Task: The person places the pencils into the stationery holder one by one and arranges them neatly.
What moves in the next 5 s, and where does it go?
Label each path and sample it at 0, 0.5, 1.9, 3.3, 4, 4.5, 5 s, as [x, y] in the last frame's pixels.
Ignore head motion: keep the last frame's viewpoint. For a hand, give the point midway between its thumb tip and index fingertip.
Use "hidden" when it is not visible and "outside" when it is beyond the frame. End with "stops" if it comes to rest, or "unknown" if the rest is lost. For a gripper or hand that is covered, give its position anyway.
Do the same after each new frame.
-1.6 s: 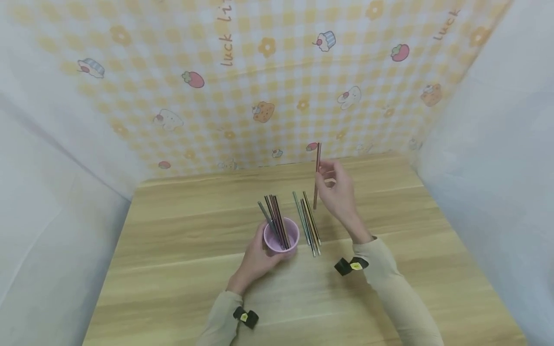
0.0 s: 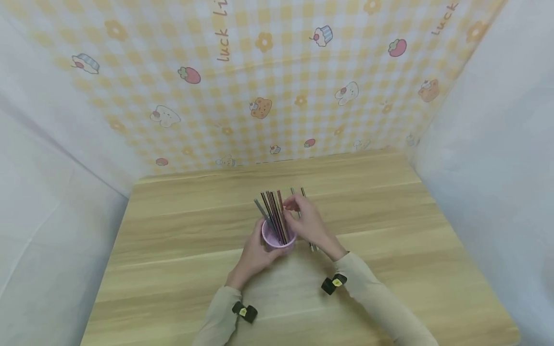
black and gold pencil: [310, 213] hidden [322, 216] [308, 186] [292, 197] [286, 210] [286, 216]
right hand: [281, 209] [300, 196] [314, 210] [308, 178] [292, 190] [283, 205] [286, 208]

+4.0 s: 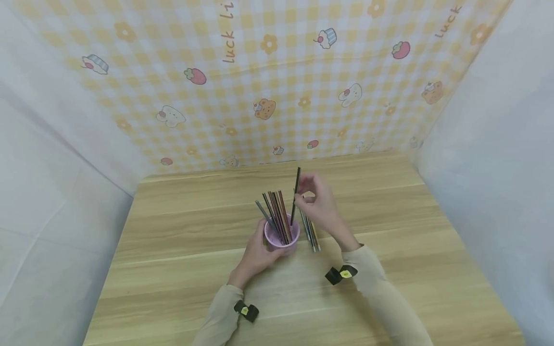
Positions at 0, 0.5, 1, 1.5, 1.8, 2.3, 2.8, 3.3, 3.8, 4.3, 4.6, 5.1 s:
black and gold pencil: [295, 197] [289, 210] [288, 216] stops
yellow pencil: [313, 225] [313, 225] [313, 225] [313, 225] [313, 225] [313, 225] [319, 224] [314, 195] [298, 192] [292, 210] [290, 214] [290, 214]
right hand: [295, 190] [286, 205] [289, 208] [302, 195] [306, 198] [308, 209] [310, 213] [311, 182] [296, 188] [290, 204] [290, 206] [305, 199]

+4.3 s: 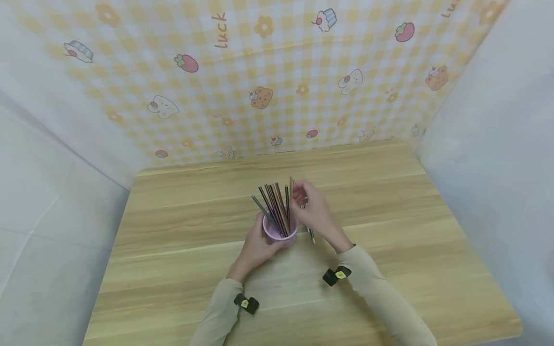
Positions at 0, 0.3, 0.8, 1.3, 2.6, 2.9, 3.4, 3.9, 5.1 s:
dark green striped pencil: [307, 216] [307, 216] [307, 216] [307, 216] [327, 217] [328, 215] [325, 206] [318, 188] [291, 205]
right hand: [288, 197] [288, 199] [304, 192] [309, 191] [322, 216] [320, 212] [318, 193] [314, 176] [289, 201]

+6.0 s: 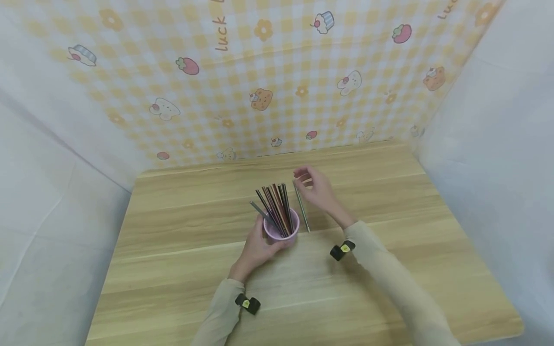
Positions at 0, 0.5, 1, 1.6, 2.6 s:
light teal pencil: [301, 206] [301, 206] [301, 206] [307, 206] [309, 183]
right hand: [292, 178] [291, 183] [292, 192] [298, 196] [309, 174]

